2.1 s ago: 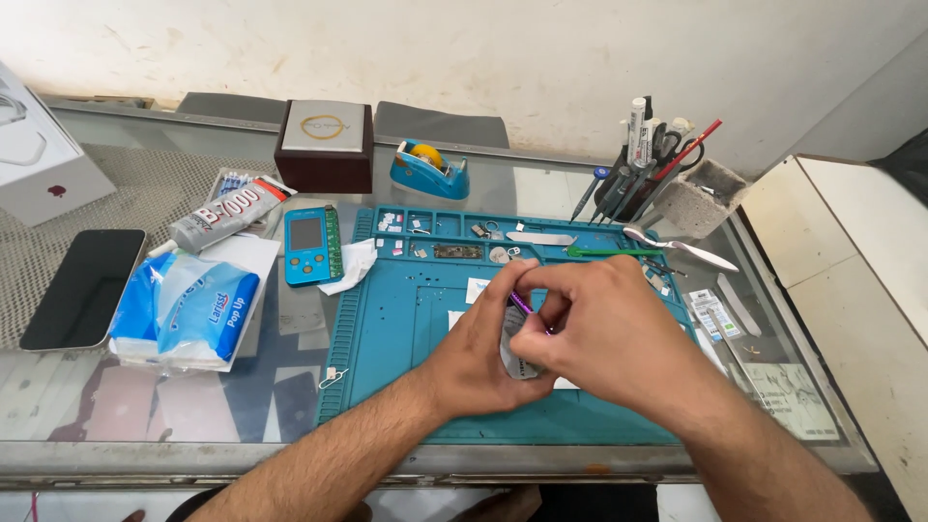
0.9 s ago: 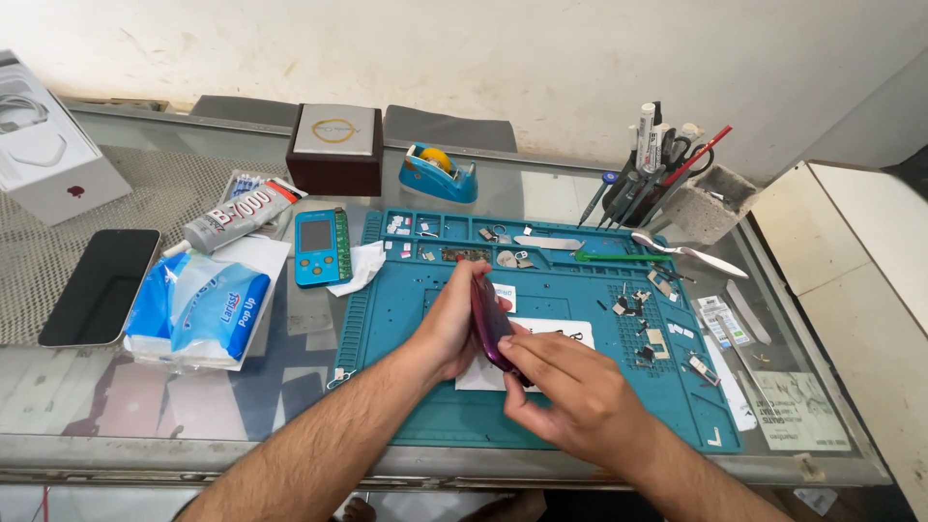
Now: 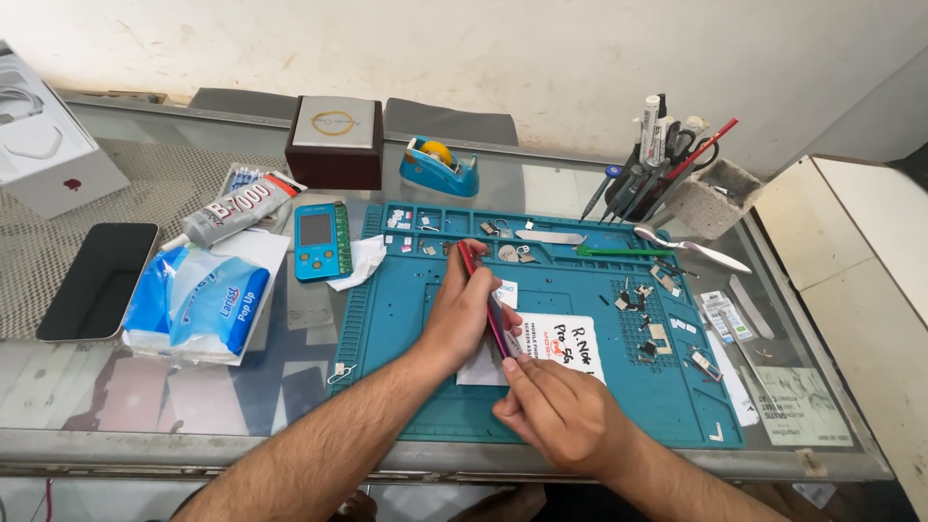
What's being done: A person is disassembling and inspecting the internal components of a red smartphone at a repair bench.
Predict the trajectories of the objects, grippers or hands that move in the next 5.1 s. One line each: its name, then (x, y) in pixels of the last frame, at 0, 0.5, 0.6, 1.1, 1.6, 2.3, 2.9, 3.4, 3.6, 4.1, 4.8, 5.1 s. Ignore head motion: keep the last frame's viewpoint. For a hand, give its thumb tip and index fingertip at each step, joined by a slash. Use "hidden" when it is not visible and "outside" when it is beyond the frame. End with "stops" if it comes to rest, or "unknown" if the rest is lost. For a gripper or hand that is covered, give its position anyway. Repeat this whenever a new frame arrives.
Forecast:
red smartphone: (493, 310) (498, 319) (501, 322) (504, 317) (513, 299) (537, 314) (546, 305) (550, 304) (537, 301) (540, 311) stops
left hand: (487, 275)/(490, 257) (494, 288)/(489, 251) (497, 293)/(493, 251) (504, 299)/(496, 253) (519, 303)/(516, 240) (552, 349)/(537, 232) (552, 356)/(547, 262) (555, 363)/(555, 270) (552, 355)/(550, 268) (551, 355)/(548, 269) (553, 349)/(536, 249) (557, 350)/(532, 240)
right hand: (498, 396)/(509, 369) (534, 389)/(536, 385) (535, 388)/(535, 386) (524, 350)/(511, 333) (534, 337)/(522, 310) (554, 313)/(550, 272) (558, 319)/(541, 271) (566, 306)/(545, 270) (559, 304)/(534, 278) (562, 314)/(542, 302) (559, 315)/(551, 275) (551, 287)/(528, 264)

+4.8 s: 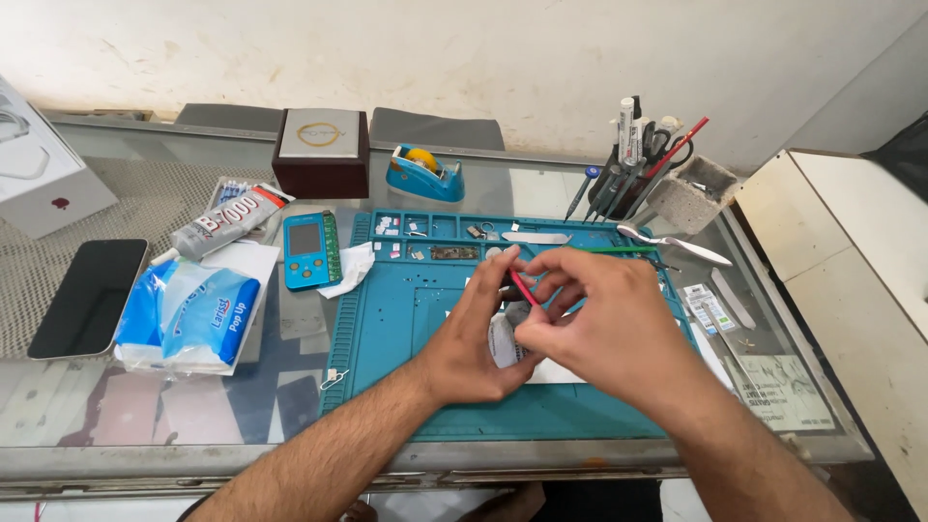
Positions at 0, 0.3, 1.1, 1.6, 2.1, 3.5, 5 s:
red smartphone: (522, 310) (523, 310) (519, 296) stops
left hand: (535, 345)/(513, 248) (540, 347)/(509, 240) (539, 341)/(498, 225) (537, 339)/(511, 234) (534, 336)/(509, 230) (521, 308)/(502, 235) (526, 312)/(502, 235)
right hand: (536, 312)/(527, 273) (528, 284)/(506, 264) (542, 298)/(523, 257) (546, 307)/(523, 285) (532, 312)/(524, 273) (521, 347)/(525, 281) (529, 349)/(533, 273)

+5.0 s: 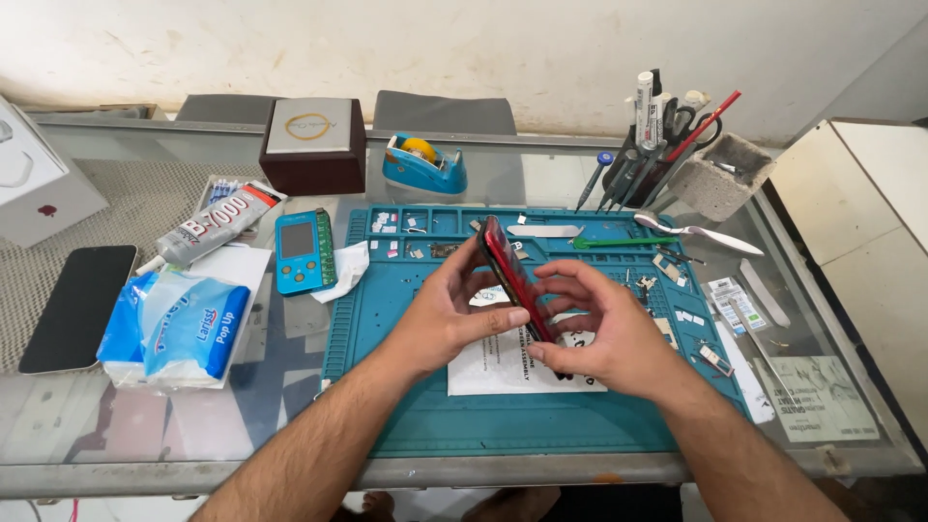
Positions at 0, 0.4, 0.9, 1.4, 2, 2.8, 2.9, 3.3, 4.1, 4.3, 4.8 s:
red smartphone: (519, 294) (522, 337) (519, 342) (524, 341) (521, 344) (520, 339) stops
left hand: (526, 321)/(501, 233) (502, 354)/(478, 284) (475, 384)/(474, 300) (477, 369)/(475, 297) (476, 330)/(474, 297) (470, 281)/(478, 306) (470, 281)/(478, 309) (473, 279)/(460, 333) (468, 272)/(444, 335) stops
right hand: (531, 359)/(536, 274) (559, 385)/(541, 312) (554, 390)/(533, 319) (549, 390)/(529, 317) (553, 351)/(538, 311) (566, 299)/(544, 303) (564, 299)/(543, 303) (563, 298)/(544, 305) (558, 302)/(539, 293) stops

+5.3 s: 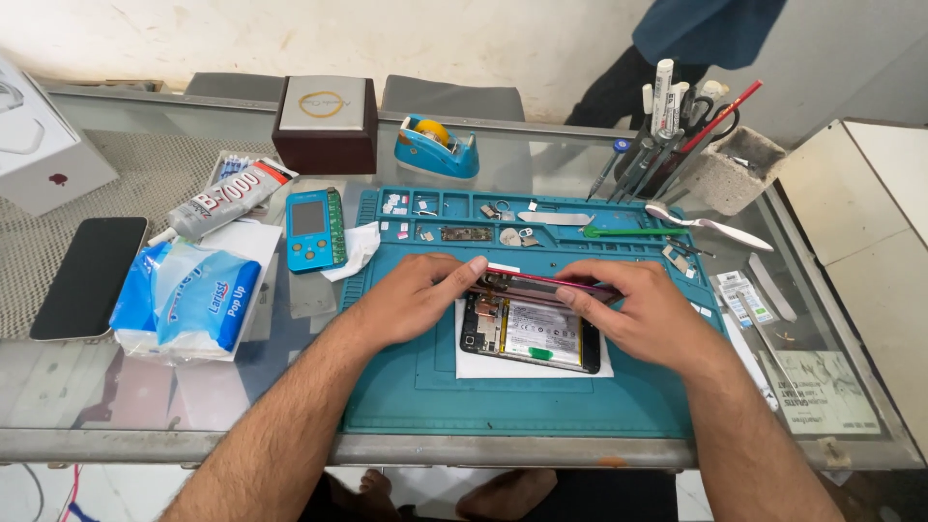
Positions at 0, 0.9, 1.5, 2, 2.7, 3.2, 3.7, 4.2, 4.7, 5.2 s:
left hand: (484, 251)/(476, 304) (484, 245)/(459, 311) (479, 245)/(457, 310) (482, 243)/(454, 309) (484, 245)/(453, 308) (483, 259)/(474, 307) (483, 260)/(472, 310) (481, 245)/(457, 310) (480, 251)/(482, 296) (473, 357)/(478, 246)
right hand: (565, 287)/(552, 276) (558, 294)/(553, 269) (538, 281)/(538, 267) (536, 278)/(540, 266) (556, 282)/(558, 259) (544, 351)/(550, 353) (581, 333)/(571, 332) (586, 296)/(581, 279) stops

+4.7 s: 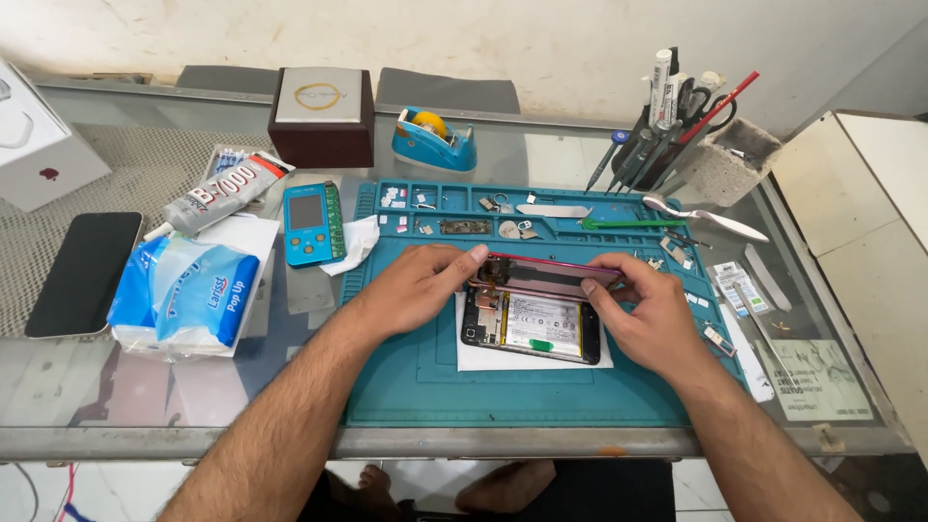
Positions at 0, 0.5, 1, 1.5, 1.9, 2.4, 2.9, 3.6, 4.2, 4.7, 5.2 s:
red smartphone: (534, 309) (535, 307) (535, 306) (537, 298) (538, 289) (537, 286) (537, 290) (530, 289) stops
left hand: (482, 243)/(483, 288) (475, 349)/(479, 238) (479, 353)/(483, 245) (485, 342)/(484, 277) (490, 323)/(485, 277) (491, 323)/(490, 260) (489, 328)/(489, 251) (490, 328)/(491, 257) (491, 330)/(485, 275) (493, 338)/(494, 218) (493, 339)/(494, 218)
right hand: (589, 284)/(586, 267) (593, 288)/(587, 270) (596, 287)/(588, 270) (595, 290)/(590, 259) (595, 282)/(588, 248) (592, 283)/(582, 243) (581, 276)/(584, 249) (531, 247)/(534, 249) (534, 245)/(537, 257) (538, 249)/(529, 232) (540, 251)/(531, 226)

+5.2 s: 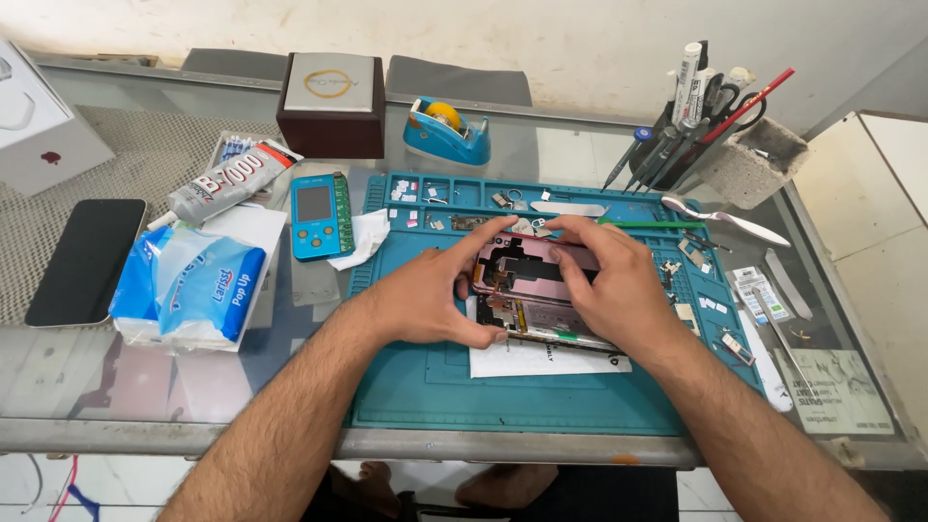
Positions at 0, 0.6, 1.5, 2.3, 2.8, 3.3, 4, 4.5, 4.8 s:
right hand: (557, 251)/(549, 226) (557, 251)/(549, 225) (557, 253)/(523, 231) (564, 255)/(518, 226) (565, 256)/(518, 227) (553, 251)/(527, 229) (548, 263)/(539, 234) (562, 251)/(555, 229) (564, 246)/(552, 236)

